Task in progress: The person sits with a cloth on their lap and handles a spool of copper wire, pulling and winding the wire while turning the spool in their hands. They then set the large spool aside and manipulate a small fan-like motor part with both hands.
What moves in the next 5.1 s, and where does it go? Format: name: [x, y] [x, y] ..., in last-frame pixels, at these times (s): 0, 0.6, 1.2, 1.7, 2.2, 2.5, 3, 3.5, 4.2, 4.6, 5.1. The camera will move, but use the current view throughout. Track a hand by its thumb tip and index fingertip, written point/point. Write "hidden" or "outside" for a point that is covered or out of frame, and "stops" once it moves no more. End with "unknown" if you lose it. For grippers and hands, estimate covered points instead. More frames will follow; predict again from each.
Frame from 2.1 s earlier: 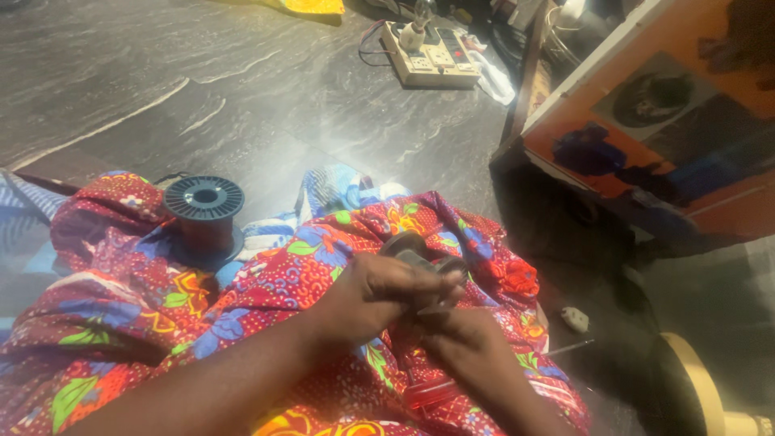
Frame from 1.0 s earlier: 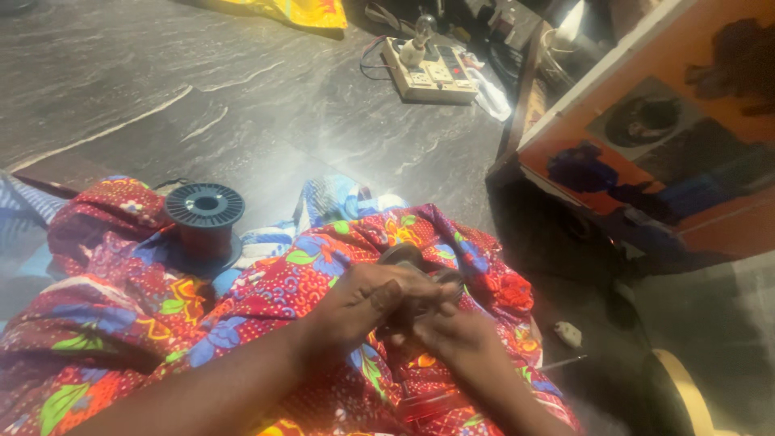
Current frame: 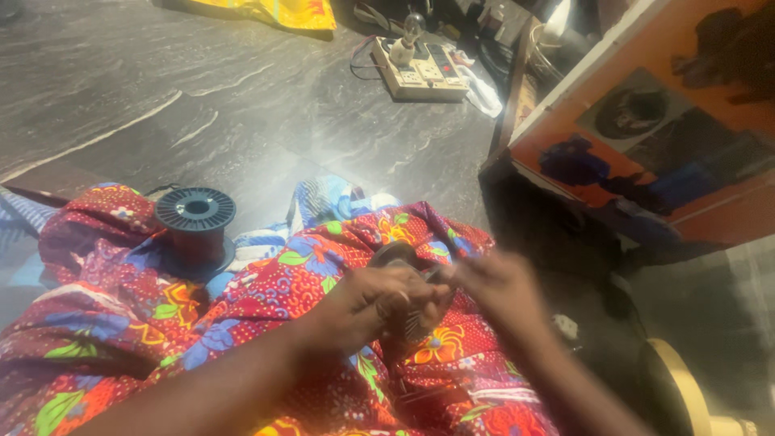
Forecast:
left hand: [395, 301]/[432, 313] [395, 291]/[442, 280] [417, 308]/[431, 306] [408, 300]/[436, 298] [405, 293]/[427, 292] [402, 297]/[431, 294] [400, 293]/[429, 292] [386, 273]/[413, 254] [412, 305]/[425, 297] [418, 319]/[438, 312] [415, 318]/[432, 306]
right hand: [446, 269]/[438, 270] [410, 327]/[402, 303] [413, 377]/[412, 366] [408, 383]/[414, 376] [410, 377]/[406, 371] [429, 283]/[419, 278] [420, 279]/[412, 279] [411, 371]/[403, 354] [407, 327]/[397, 320] [434, 279]/[425, 279] [437, 281]/[432, 284]

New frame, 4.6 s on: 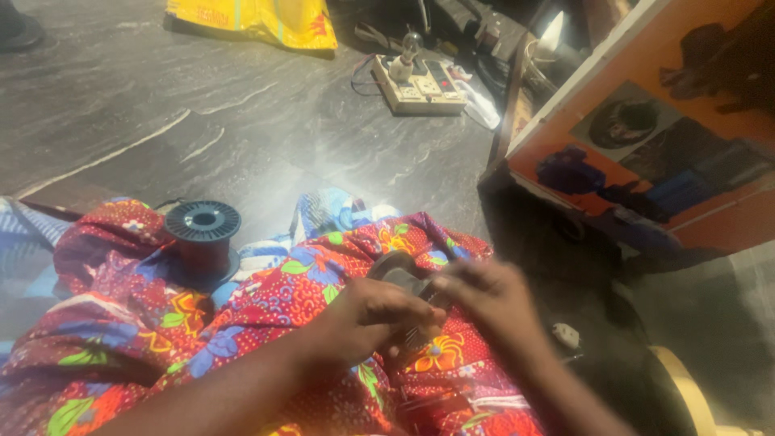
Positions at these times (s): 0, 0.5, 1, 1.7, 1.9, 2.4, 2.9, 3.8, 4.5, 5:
left hand: [419, 327]/[439, 320] [416, 326]/[432, 314] [415, 321]/[434, 307] [401, 318]/[427, 307] [410, 328]/[428, 325] [396, 339]/[431, 318] [400, 334]/[431, 319] [388, 344]/[427, 334] [407, 320]/[409, 318] [400, 333]/[400, 337]
right hand: [434, 287]/[425, 287] [437, 289]/[432, 292] [431, 301]/[425, 299] [430, 344]/[426, 331] [441, 284]/[435, 284] [431, 304]/[427, 312] [424, 304]/[420, 309] [454, 334]/[445, 327] [423, 320]/[416, 312] [416, 333]/[413, 332]

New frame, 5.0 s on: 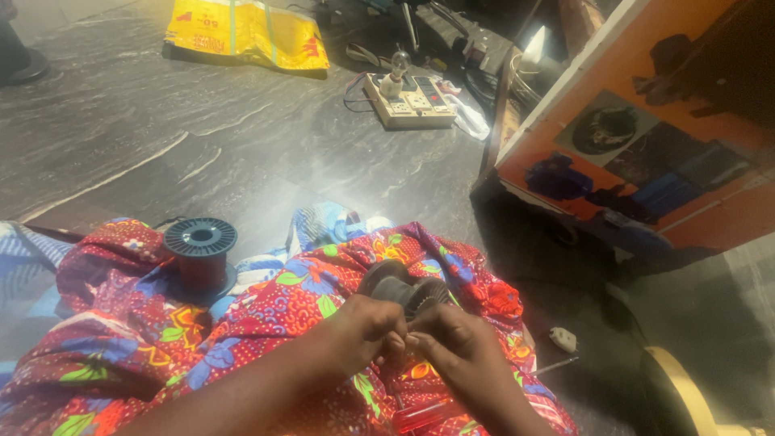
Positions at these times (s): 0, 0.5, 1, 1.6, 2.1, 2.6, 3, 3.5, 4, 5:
left hand: [397, 342]/[397, 346] [391, 342]/[406, 338] [396, 340]/[405, 351] [398, 322]/[393, 301] [405, 320]/[412, 314] [405, 322]/[404, 319] [408, 337]/[407, 329] [413, 345]/[420, 331] [407, 325]/[417, 323] [403, 325]/[409, 317]
right hand: [412, 341]/[410, 340] [417, 337]/[417, 336] [411, 345]/[411, 338] [409, 339]/[409, 334] [419, 325]/[412, 329] [419, 324]/[411, 328] [423, 318]/[417, 321] [422, 315]/[414, 320] [425, 315]/[415, 314] [432, 306]/[424, 312]

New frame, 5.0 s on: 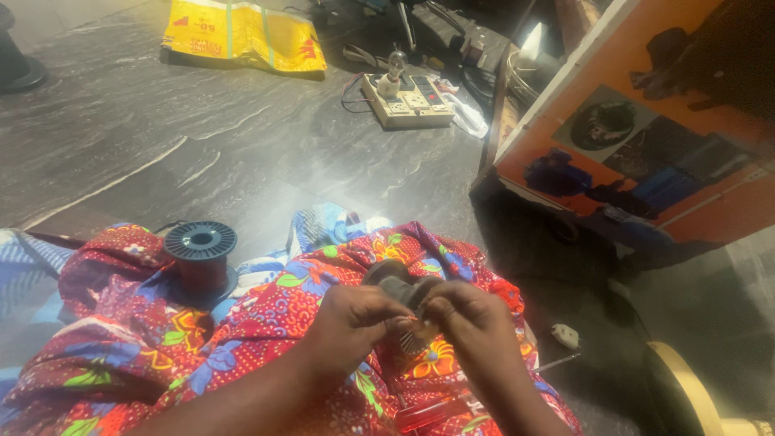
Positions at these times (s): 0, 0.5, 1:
left hand: [404, 324]/[411, 317] [386, 297]/[394, 300] [396, 313]/[397, 312]
right hand: [434, 305]/[425, 311] [398, 358]/[398, 356] [393, 354]/[386, 356]

